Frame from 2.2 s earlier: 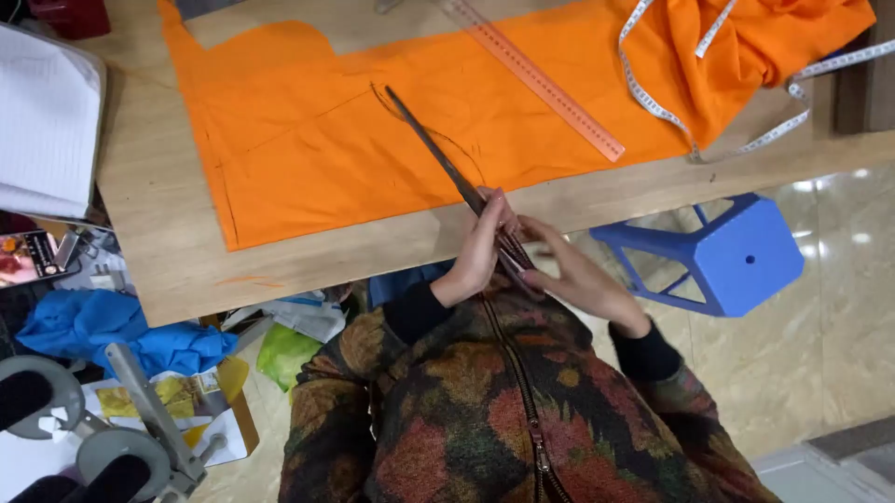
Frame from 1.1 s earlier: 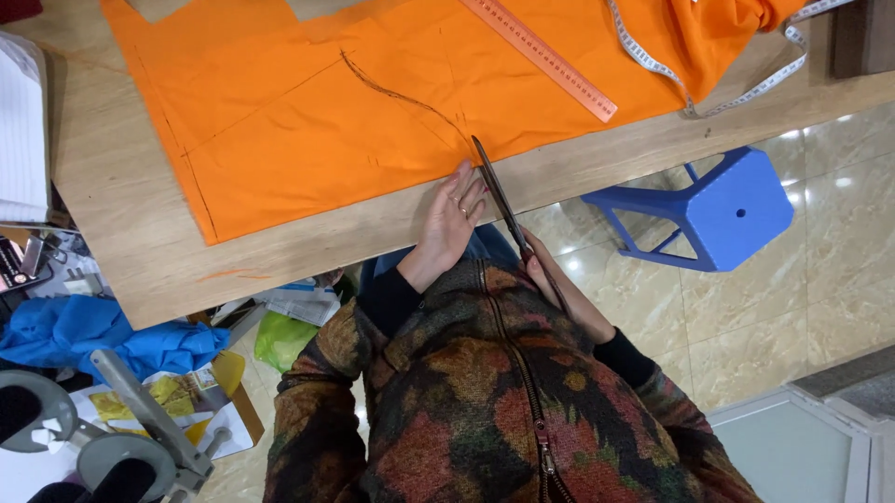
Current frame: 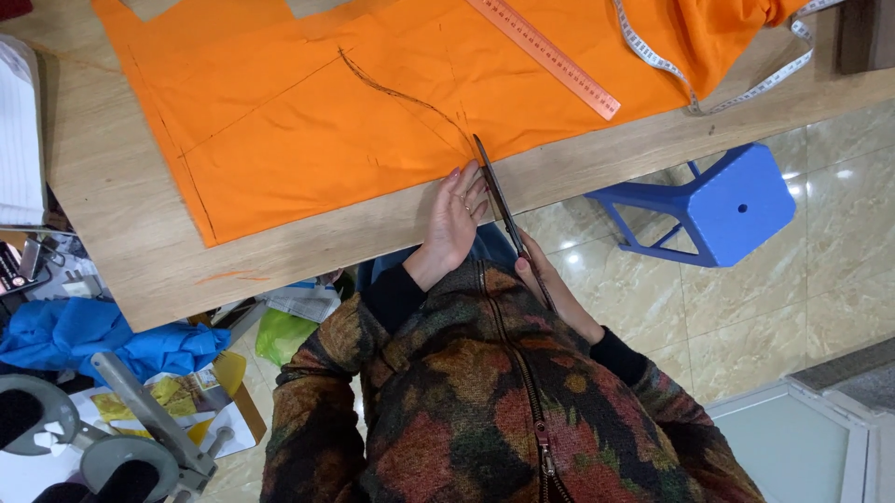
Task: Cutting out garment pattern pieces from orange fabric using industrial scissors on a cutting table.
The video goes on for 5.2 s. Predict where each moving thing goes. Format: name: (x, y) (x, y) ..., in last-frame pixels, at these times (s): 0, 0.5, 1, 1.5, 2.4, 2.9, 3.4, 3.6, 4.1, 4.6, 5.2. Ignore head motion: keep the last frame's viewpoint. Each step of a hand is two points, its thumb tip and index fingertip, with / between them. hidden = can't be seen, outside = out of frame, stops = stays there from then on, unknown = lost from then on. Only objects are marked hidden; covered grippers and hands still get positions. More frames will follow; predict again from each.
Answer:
large tailor's scissors: (512, 226) (513, 227) (512, 228) (513, 223) (517, 195) (517, 180) (516, 166) (512, 156) (496, 139) (488, 129) (479, 120)
right hand: (517, 253)/(516, 221) (517, 253)/(515, 225) (514, 252)/(515, 223) (519, 248)/(517, 220) (529, 221)/(523, 198) (528, 202)/(522, 182) (522, 184)/(515, 159) (516, 176)/(511, 153) (497, 156)/(490, 136) (490, 152)/(485, 126) (482, 142)/(479, 115)

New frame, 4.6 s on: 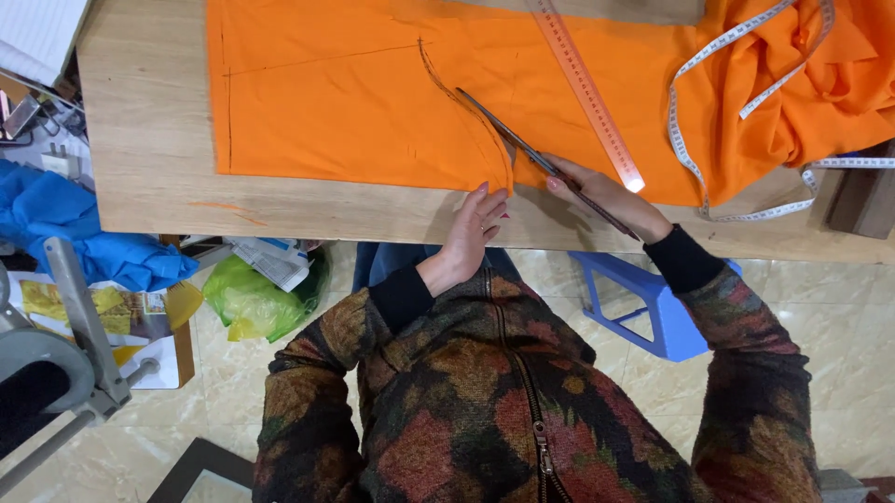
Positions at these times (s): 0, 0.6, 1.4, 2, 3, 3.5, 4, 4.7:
large tailor's scissors: (536, 156) (530, 146) (516, 141) (501, 139) (477, 133) (470, 127) (466, 124) (469, 114)
left hand: (481, 185)/(506, 186) (482, 186)/(506, 186) (478, 185)/(504, 187) (472, 186)/(501, 189) (462, 185)/(488, 196) (460, 190)/(482, 198) (464, 199)/(481, 203) (473, 198)/(488, 199)
right hand: (534, 177)/(530, 153) (529, 166)/(528, 141) (510, 162)/(512, 140) (494, 160)/(500, 143) (473, 155)/(479, 172) (466, 145)/(470, 171) (463, 137)/(470, 164) (473, 127)/(481, 161)

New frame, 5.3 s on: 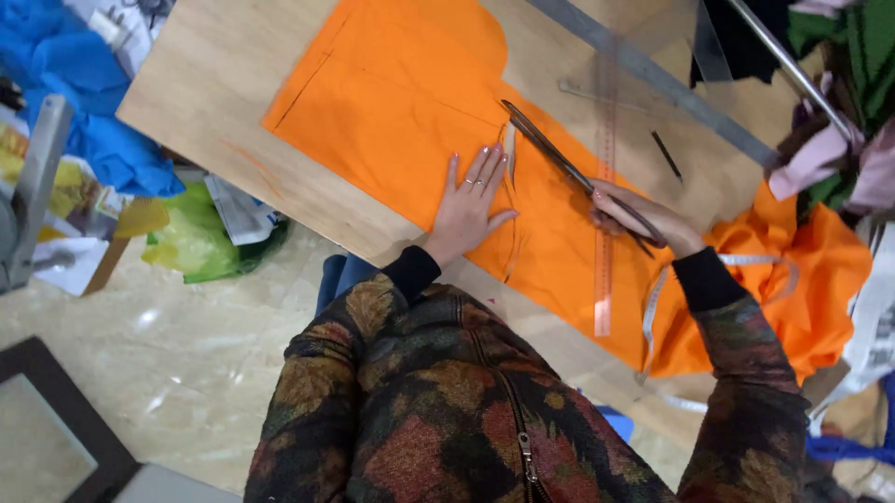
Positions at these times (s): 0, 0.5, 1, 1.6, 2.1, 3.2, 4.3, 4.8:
large tailor's scissors: (576, 175) (569, 129) (563, 135) (543, 126) (533, 119) (488, 96) (446, 83) (433, 80)
right hand: (595, 193)/(573, 189) (586, 148)/(566, 132) (583, 150)/(569, 155) (559, 140)/(554, 141) (545, 133)/(547, 144) (495, 105)/(508, 119) (451, 101)/(475, 111) (442, 98)/(470, 111)

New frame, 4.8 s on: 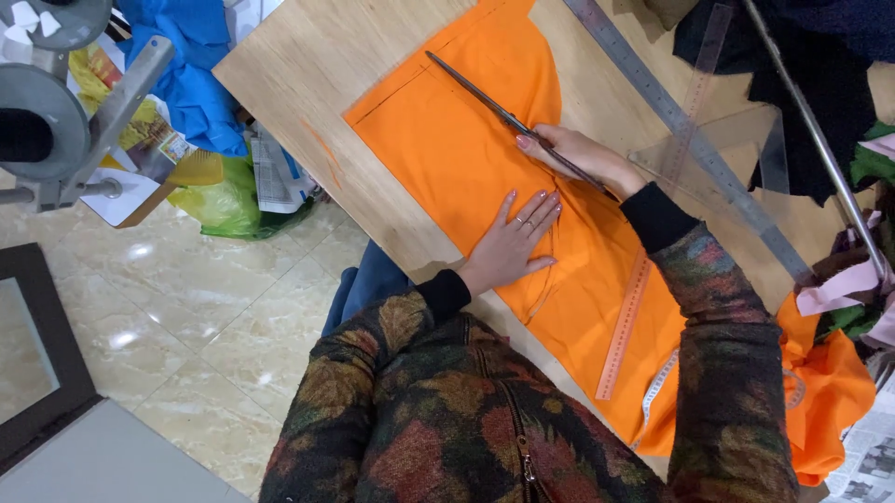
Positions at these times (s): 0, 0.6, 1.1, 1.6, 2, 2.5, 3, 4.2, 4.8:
large tailor's scissors: (509, 117) (496, 114) (617, 140) (655, 184) (646, 238) (542, 281) (498, 271) (483, 250) (496, 200)
orange fabric sleeve piece: (464, 175) (464, 175) (466, 171) (454, 146) (458, 130) (407, 68) (380, 87) stops
orange fabric offcut: hidden hidden (616, 79) (629, 103) stops
large orange fabric: (664, 358) (664, 358) (663, 360) (697, 367) (672, 357) stops
left hand: (558, 261)/(561, 207) (557, 262)/(561, 208) (538, 275)/(555, 221) (456, 245)/(478, 200) (462, 201)/(465, 140) (421, 136)/(451, 98) (441, 167)/(460, 128) (489, 148)/(485, 148) (491, 145)/(487, 144)
right hand: (514, 137)/(534, 154) (497, 132)/(519, 152) (602, 153)/(612, 168) (637, 205)/(648, 227) (636, 260)/(630, 266) (526, 309)/(527, 295) (491, 288)/(488, 270) (495, 255)/(484, 248) (486, 214)/(497, 202)

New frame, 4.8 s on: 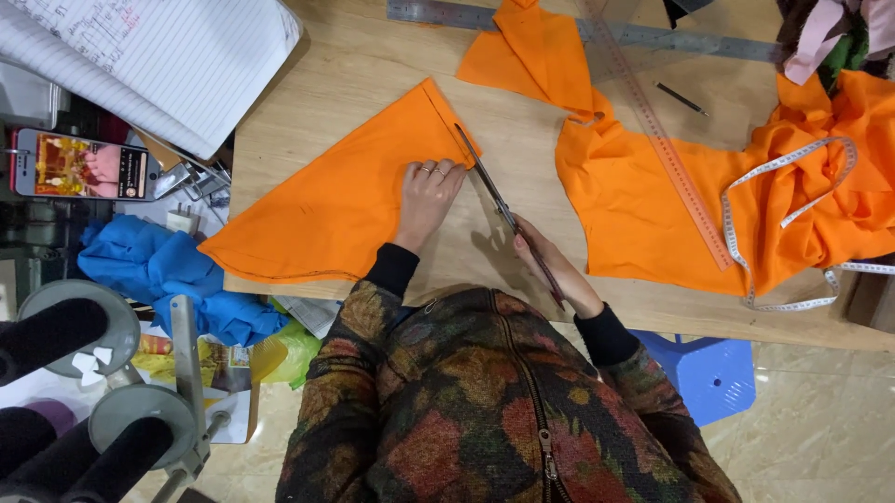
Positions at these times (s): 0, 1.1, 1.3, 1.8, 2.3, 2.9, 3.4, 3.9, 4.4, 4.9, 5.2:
large tailor's scissors: (505, 211) (490, 178) (488, 176) (485, 167) (483, 162) (483, 159) (558, 190) (588, 212) (543, 113) (500, 47) (500, 51)
left hand: (464, 169)/(460, 171) (466, 168)/(463, 170) (466, 169)/(464, 171) (467, 169)/(463, 170) (468, 169)/(464, 171) (466, 171)/(465, 169) (465, 173)/(460, 163) (439, 215)/(434, 206) (419, 218)/(420, 217) stops
right hand: (509, 230)/(505, 208) (490, 195)/(487, 182) (492, 194)/(485, 188) (487, 182)/(484, 184) (488, 177)/(484, 187) (480, 174)/(483, 186) (552, 205)/(552, 205) (588, 232)/(580, 232) (536, 147)/(546, 114) (525, 72)/(517, 36) (528, 77)/(520, 41)

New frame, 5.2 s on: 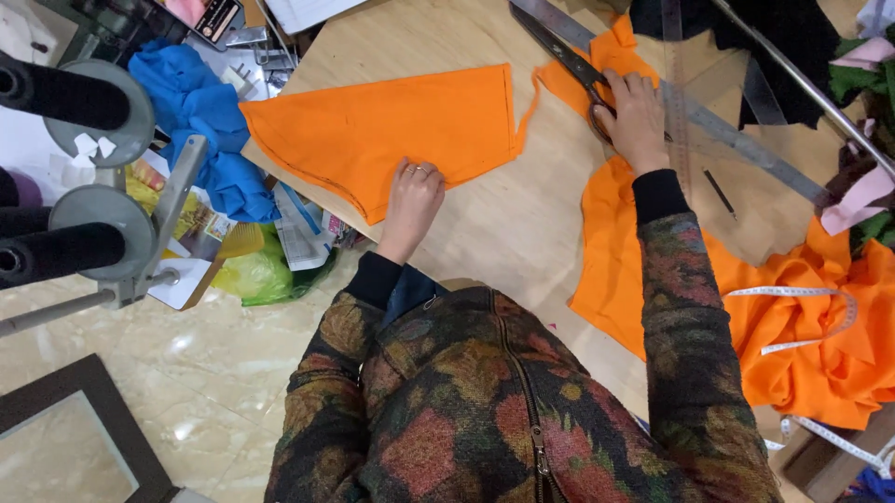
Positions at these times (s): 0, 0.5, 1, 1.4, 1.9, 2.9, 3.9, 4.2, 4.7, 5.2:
orange fabric sleeve piece: (385, 137) (384, 121) (393, 128) (391, 126) (423, 141) (428, 181) (412, 166) (403, 162) (403, 138) (400, 135)
left hand: (440, 177)/(440, 182) (353, 48)/(357, 55) (322, 22)/(325, 27) (381, 77)/(380, 51) (353, 31)/(359, 28) (342, 156)/(329, 140) (426, 103)/(418, 59) (407, 152)/(386, 96) (497, 98)/(505, 65) (504, 111)/(505, 66)
right hand: (599, 105)/(606, 70) (510, 159)/(508, 131) (472, 203)/(470, 184) (499, 190)/(511, 173) (539, 147)/(534, 142) (439, 165)/(435, 143) (466, 230)/(485, 219) (480, 222)/(490, 195) (484, 231)/(495, 206) (540, 210)/(542, 192)

